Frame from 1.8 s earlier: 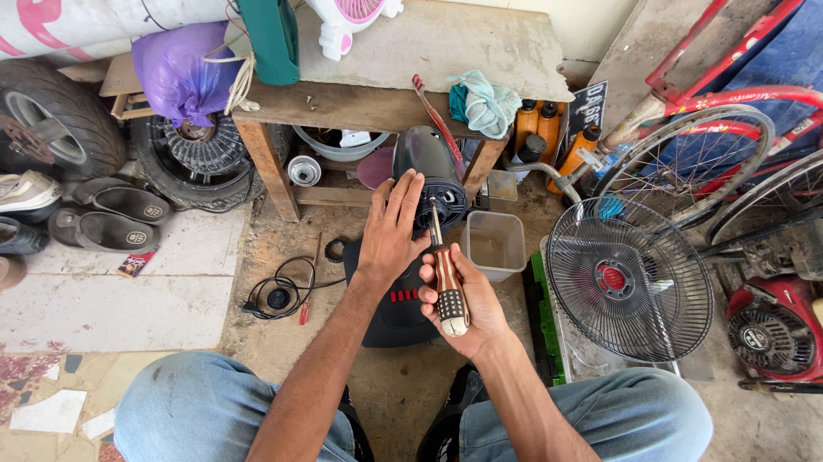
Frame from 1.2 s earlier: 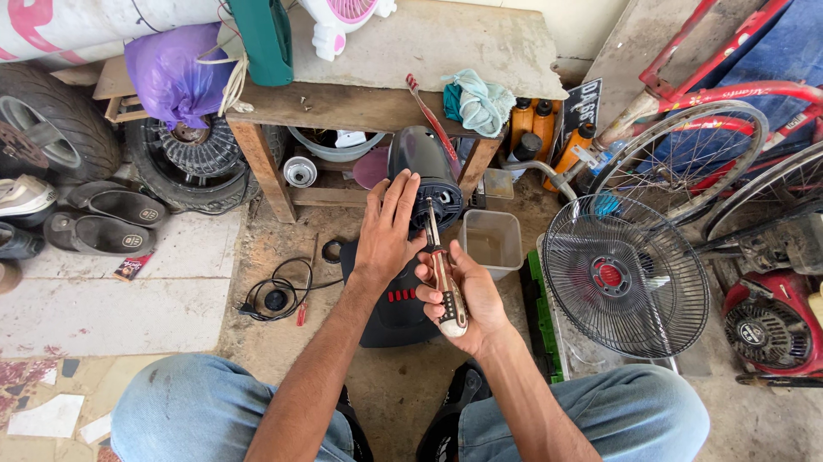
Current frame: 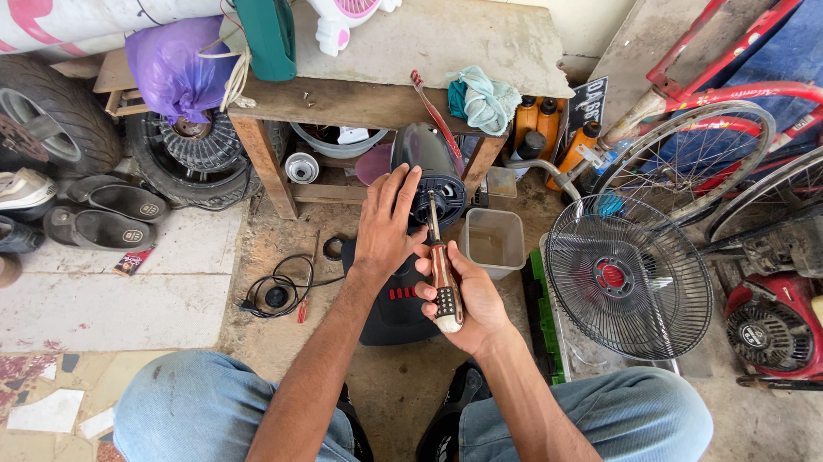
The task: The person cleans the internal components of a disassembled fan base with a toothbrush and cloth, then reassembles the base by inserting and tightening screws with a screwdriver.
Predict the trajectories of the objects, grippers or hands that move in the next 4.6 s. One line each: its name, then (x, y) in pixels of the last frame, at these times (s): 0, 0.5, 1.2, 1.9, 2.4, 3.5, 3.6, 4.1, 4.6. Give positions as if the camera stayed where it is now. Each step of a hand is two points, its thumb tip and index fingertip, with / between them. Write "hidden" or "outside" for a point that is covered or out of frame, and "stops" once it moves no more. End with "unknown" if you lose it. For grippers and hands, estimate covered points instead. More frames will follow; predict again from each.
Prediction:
screwdriver with stars-and-stripes handle: (441, 268) (442, 266) (442, 264) (439, 267) (441, 264) (494, 235) (505, 233) (458, 297) (458, 276)
left hand: (423, 229)/(417, 168) (424, 231)/(417, 169) (422, 230)/(410, 168) (422, 232)/(408, 171) (422, 229)/(408, 171) (425, 232)/(413, 172) (424, 238)/(413, 173) (437, 234)/(456, 238) (440, 214)/(459, 222)
right hand: (455, 245)/(426, 255) (457, 239)/(429, 256) (453, 240)/(424, 251) (449, 238)/(427, 254) (452, 243)/(425, 253) (508, 211)/(481, 210) (517, 210)/(492, 207) (461, 279)/(449, 275) (446, 312)/(463, 290)

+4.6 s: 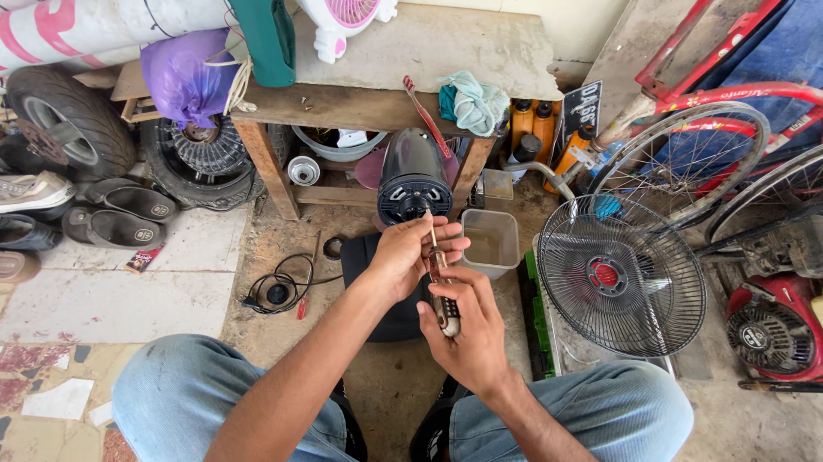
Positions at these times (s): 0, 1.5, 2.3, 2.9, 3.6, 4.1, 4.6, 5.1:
screwdriver with stars-and-stripes handle: (438, 273) (436, 264) (434, 242) (436, 239) (425, 234) (432, 239) (424, 233) (425, 237)
left hand: (424, 213)/(443, 221) (418, 213)/(439, 214) (424, 191)/(440, 190) (416, 187)/(435, 187) (414, 186)/(428, 195) (430, 195)/(423, 207) (418, 201)/(437, 218) (429, 208)/(422, 228)
right hand: (423, 307)/(439, 285) (431, 302)/(431, 289) (424, 264)/(429, 250) (431, 267)/(435, 253) (409, 249)/(419, 228) (409, 272)/(451, 225) (433, 233)/(425, 247) (441, 227)/(407, 245)

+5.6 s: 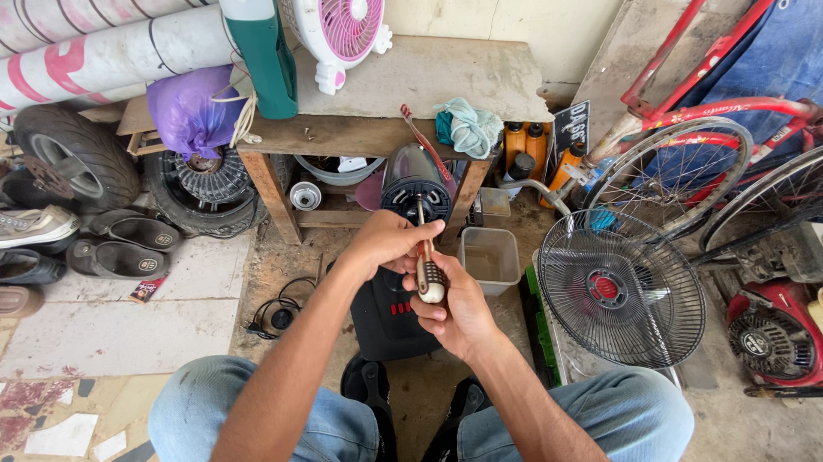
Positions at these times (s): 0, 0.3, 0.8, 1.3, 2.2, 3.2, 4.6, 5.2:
screwdriver with stars-and-stripes handle: (426, 254) (429, 252) (421, 256) (433, 268) (463, 206) (354, 195) (428, 251) (458, 293)
small metal screw: (310, 139) (310, 139) (310, 139) (310, 139) (310, 139) (288, 129) hidden (402, 244)
left hand: (439, 225)/(422, 251) (426, 223)/(440, 235) (437, 223)/(419, 245) (383, 217)/(371, 203) (386, 211)/(380, 203) (302, 142)/(295, 129) (374, 197)/(372, 198) (396, 244)/(406, 247)
right hand: (440, 251)/(412, 266) (446, 252)/(420, 260) (433, 261)/(413, 271) (438, 264)/(427, 268) (443, 214)/(449, 208) (350, 183)/(344, 182) (430, 252)/(425, 238) (458, 291)/(449, 267)

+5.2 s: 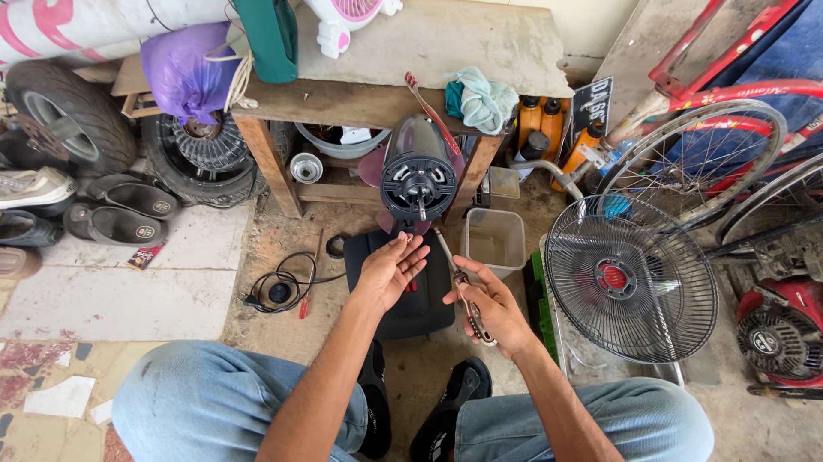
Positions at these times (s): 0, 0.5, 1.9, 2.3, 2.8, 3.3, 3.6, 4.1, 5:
screwdriver with stars-and-stripes handle: (463, 289) (447, 299) (453, 262) (457, 261) (459, 261) (450, 257) (448, 247) (445, 259) (450, 255)
small metal screw: (406, 236) (407, 240) (433, 198) (433, 195) (436, 196) hidden hidden hidden hidden
left hand: (401, 234)/(411, 237) (402, 235)/(410, 239) (430, 202)/(439, 199) (431, 201)/(437, 200) (428, 213)/(432, 210) (363, 184)/(408, 213) (368, 180)/(413, 211) (371, 181)/(410, 208) (422, 233)/(440, 244)
right hand: (463, 287)/(455, 261) (449, 297)/(435, 274) (458, 260)/(451, 236) (463, 255)/(453, 233) (464, 248)/(452, 229) (451, 256)/(448, 233) (450, 258)/(450, 232) (450, 245)/(443, 229) (457, 236)/(444, 249)

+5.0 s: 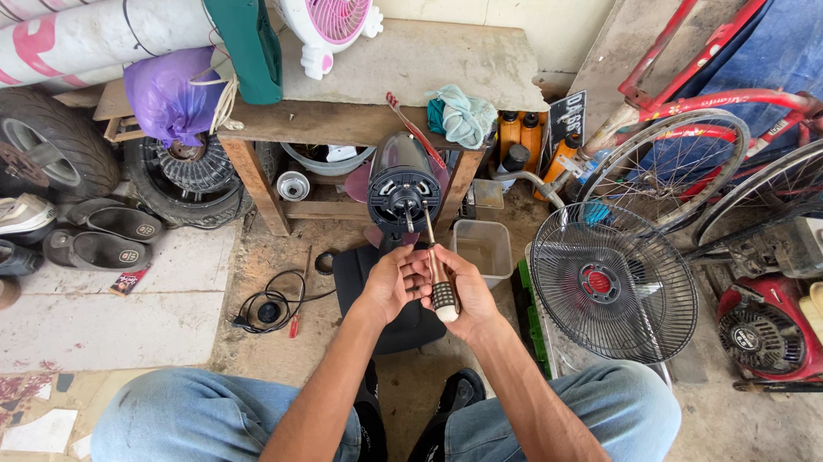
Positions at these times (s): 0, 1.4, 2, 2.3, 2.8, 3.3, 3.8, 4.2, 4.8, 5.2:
left hand: (408, 245)/(426, 255) (438, 248)/(435, 259) (433, 238)/(455, 252) (431, 243)/(446, 251) (449, 249)/(418, 251) (421, 244)/(440, 248) (441, 246)/(423, 260) (423, 233)/(425, 264) (437, 238)/(430, 258) (436, 232)/(425, 257)
right hand: (441, 246)/(429, 259) (450, 266)/(414, 282) (458, 267)/(428, 275) (460, 262)/(422, 283) (430, 276)/(424, 289) (457, 256)/(421, 275) (432, 314)/(423, 280) (435, 279)/(459, 264) (438, 270)/(442, 275) (430, 275)/(433, 283)

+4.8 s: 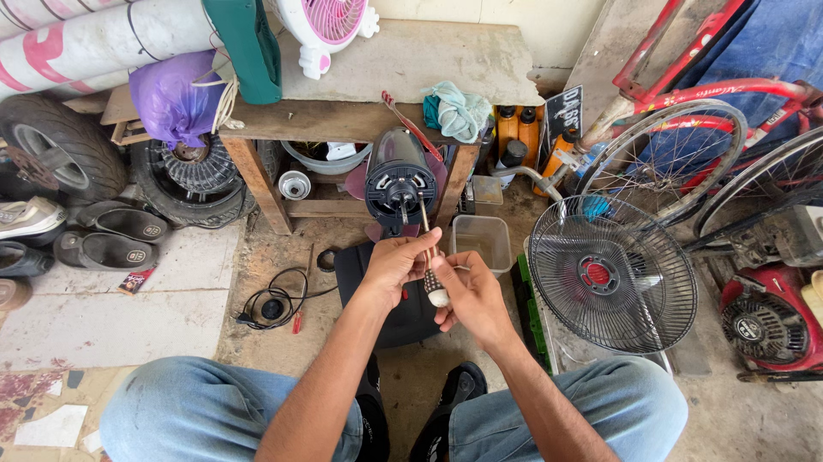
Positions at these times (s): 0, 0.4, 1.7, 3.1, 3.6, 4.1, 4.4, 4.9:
screwdriver with stars-and-stripes handle: (430, 258) (430, 258) (433, 248) (434, 255) (371, 223) (328, 202) (331, 208) (345, 220)
left hand: (436, 232)/(430, 251) (436, 225)/(425, 250) (413, 234)/(433, 242) (358, 192)/(401, 224) (314, 165)/(317, 177) (297, 120)/(293, 105) (299, 116)/(294, 115) (298, 118)/(293, 114)
right hand: (437, 262)/(442, 267) (430, 268)/(434, 276) (426, 270)/(444, 247) (447, 255)/(434, 260) (369, 233)/(365, 226) (321, 206)/(323, 211) (326, 215)/(326, 218) (340, 230)/(338, 227)

